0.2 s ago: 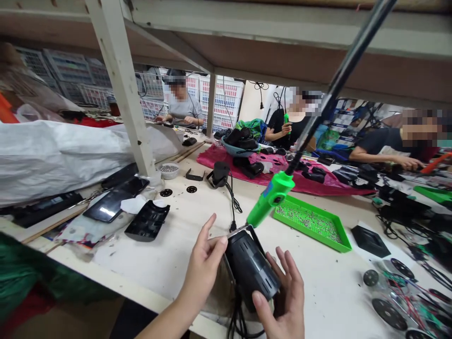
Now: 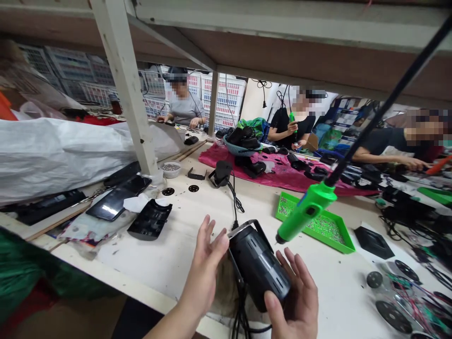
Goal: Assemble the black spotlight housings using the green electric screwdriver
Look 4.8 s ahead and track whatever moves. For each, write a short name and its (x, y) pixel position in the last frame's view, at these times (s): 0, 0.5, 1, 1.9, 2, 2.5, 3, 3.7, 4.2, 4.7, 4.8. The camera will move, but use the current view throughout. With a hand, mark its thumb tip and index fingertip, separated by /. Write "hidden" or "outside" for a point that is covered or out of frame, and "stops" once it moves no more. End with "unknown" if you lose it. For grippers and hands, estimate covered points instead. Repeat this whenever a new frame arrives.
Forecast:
black spotlight housing with bracket and cord: (257, 265) (202, 236) (226, 263) (221, 269) (225, 268) (235, 266) stops
green electric screwdriver: (306, 212) (306, 212) (306, 212) (326, 219) (335, 228) (389, 265) (370, 251) (329, 253) (331, 262) (311, 255) (305, 250)
left hand: (227, 238)/(213, 221) (184, 229)/(212, 223) (222, 260)/(224, 247) (215, 258)/(215, 251) (220, 257)/(217, 246) (241, 255)/(230, 243) (239, 254)/(228, 243) (244, 258)/(234, 238) stops
right hand: (269, 289)/(293, 259) (223, 323)/(222, 308) (286, 226)/(302, 200) (303, 226)/(310, 215) (313, 235)/(315, 226) (394, 289)/(332, 224) (393, 284)/(321, 220) (347, 287)/(282, 224) (330, 295)/(279, 231) (319, 280)/(269, 228) (326, 283)/(269, 228)

